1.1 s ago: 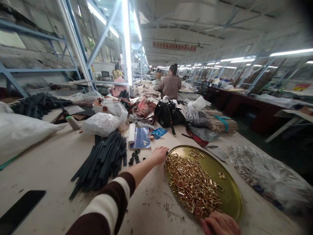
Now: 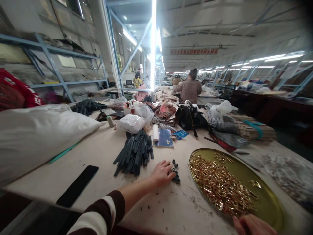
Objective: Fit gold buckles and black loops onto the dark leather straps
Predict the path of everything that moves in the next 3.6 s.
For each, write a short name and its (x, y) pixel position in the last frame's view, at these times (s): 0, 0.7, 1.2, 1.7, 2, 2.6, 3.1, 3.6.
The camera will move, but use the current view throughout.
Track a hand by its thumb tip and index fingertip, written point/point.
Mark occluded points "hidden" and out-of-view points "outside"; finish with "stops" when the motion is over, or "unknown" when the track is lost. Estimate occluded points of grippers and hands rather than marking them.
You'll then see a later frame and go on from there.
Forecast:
round olive tray of gold buckles: hidden (237, 192) (228, 182) stops
dark leather strap: hidden (142, 154) outside (169, 234) (161, 216) (151, 225) (160, 222) (165, 216)
bunch of small black loops: (175, 172) (168, 171) stops
small black loop: hidden hidden hidden hidden hidden (174, 189) (178, 208) (175, 211)
left hand: (174, 173)/(173, 166) (145, 165)/(148, 163) outside (166, 214)/(165, 215) (163, 202)/(163, 200) (161, 206)/(163, 207) (167, 214)/(164, 220) (169, 213)/(165, 220)

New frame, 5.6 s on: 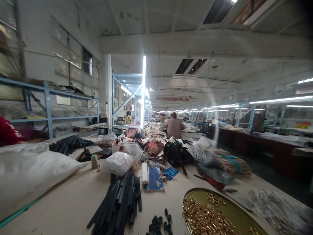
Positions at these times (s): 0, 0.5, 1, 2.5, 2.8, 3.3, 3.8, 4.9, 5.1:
small black loop: hidden hidden hidden hidden hidden hidden (171, 234) outside outside

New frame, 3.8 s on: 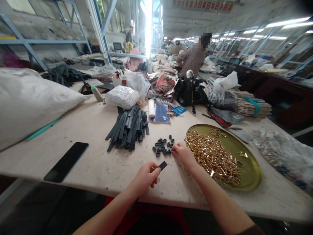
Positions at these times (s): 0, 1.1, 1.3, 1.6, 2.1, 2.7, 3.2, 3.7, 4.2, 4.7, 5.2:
dark leather strap: (156, 170) (163, 193) (162, 187) (155, 186) (159, 196) (164, 204) (162, 180) (154, 177) (159, 178) stops
dark leather strap: hidden hidden hidden hidden hidden hidden hidden (133, 129) (140, 193) (148, 216) (156, 178)
small black loop: (173, 151) (170, 190) (167, 190) (162, 184) (162, 195) (167, 203) (168, 184) (168, 171) (170, 171) stops
gold metal buckle: hidden (162, 188) (161, 184) (167, 182) (171, 192) (176, 203) (173, 182) (172, 168) (174, 170) stops
small black loop: hidden hidden hidden hidden hidden hidden hidden hidden (170, 146) (174, 159) (170, 166)
left hand: (161, 169)/(159, 172) (163, 190)/(161, 183) (163, 187)/(158, 180) (160, 189)/(160, 188) (163, 203)/(169, 196) (168, 212)/(166, 223) (165, 180)/(160, 187) (138, 127)/(137, 125) (155, 161)/(154, 161) (163, 191)/(166, 175) (160, 178)/(163, 178)
right hand: (172, 151)/(173, 151) (174, 185)/(167, 189) (168, 186)/(163, 186) (165, 182)/(167, 188) (164, 193)/(164, 193) (171, 205)/(166, 198) (169, 176)/(165, 172) (170, 166)/(170, 161) (171, 154)/(170, 150) (174, 160)/(172, 156) (171, 164)/(171, 164)

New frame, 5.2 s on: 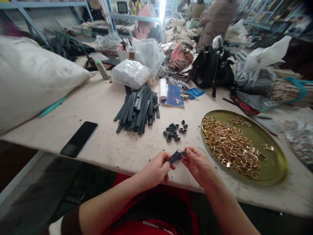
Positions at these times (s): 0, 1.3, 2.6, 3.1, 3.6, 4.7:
dark leather strap: (167, 164) (164, 188) (141, 177) (150, 183) (161, 192) (169, 176)
small black loop: (184, 153) (173, 184) hidden hidden hidden hidden
left hand: (173, 164)/(175, 165) (169, 186)/(166, 197) (86, 139)/(69, 127) (89, 139)/(77, 127) (162, 204)/(161, 202) (172, 178)/(172, 163)
right hand: (187, 152)/(185, 151) (177, 187)/(177, 182) (159, 180)/(160, 180) unknown

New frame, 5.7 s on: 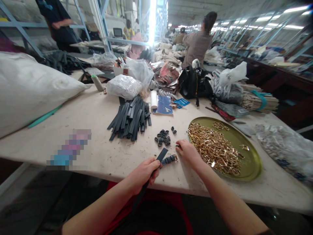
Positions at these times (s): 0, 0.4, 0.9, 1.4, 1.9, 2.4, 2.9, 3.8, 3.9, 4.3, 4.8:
dark leather strap: (149, 178) (155, 196) (155, 191) (154, 174) (153, 175) (157, 173) (157, 181) (157, 193) (156, 194) (158, 190) (158, 162)
gold metal buckle: hidden hidden hidden hidden (188, 132) (168, 173) (164, 175) (162, 188) (162, 189) (164, 188) hidden
left hand: (161, 161)/(161, 167) (166, 180)/(168, 176) (166, 170)/(168, 175) (163, 161)/(165, 167) (166, 159)/(165, 167) (166, 173)/(164, 177) (164, 182)/(165, 183) (164, 191)/(162, 199) (162, 192)/(161, 198) (168, 193)/(160, 197) (164, 160)/(162, 164)
right hand: (177, 147)/(176, 145) (179, 150)/(177, 149) (180, 151)/(180, 150) (196, 136)/(193, 135) (188, 133)/(188, 138) (167, 177)/(168, 169) (166, 176)/(165, 172) (167, 188)/(167, 195) (167, 194)/(168, 197) (166, 197)/(167, 198) (177, 145)/(175, 147)

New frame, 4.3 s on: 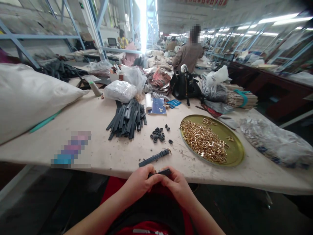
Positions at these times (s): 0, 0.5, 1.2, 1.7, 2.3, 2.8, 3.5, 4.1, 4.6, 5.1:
dark leather strap: (153, 174) (153, 153) (159, 161) (158, 170) (152, 163) (155, 169) (160, 182) (159, 171) (160, 163) (157, 155)
small black loop: (171, 142) (170, 142) (169, 154) (167, 163) (161, 165) (166, 167) (165, 180) (161, 172) (162, 165) (162, 155)
gold metal buckle: (157, 172) hidden hidden (163, 167) (159, 160) (172, 165) (174, 179) (171, 173) (170, 162) (170, 155)
left hand: (161, 175)/(155, 180) (158, 151)/(157, 155) (163, 159)/(162, 161) (165, 171)/(168, 165) (158, 162)/(155, 162) (160, 172)/(159, 170) (163, 184)/(163, 193) (163, 174)/(158, 185) (162, 164)/(160, 173) (159, 155)/(157, 164)
right hand: (159, 177)/(160, 179) (170, 139)/(168, 142) (171, 153)/(172, 157) (170, 161)/(168, 162) (161, 160)/(158, 164) (165, 162)/(169, 162) (167, 176)/(166, 179) (164, 170)/(161, 171) (163, 160)/(160, 161) (165, 149)/(162, 151)

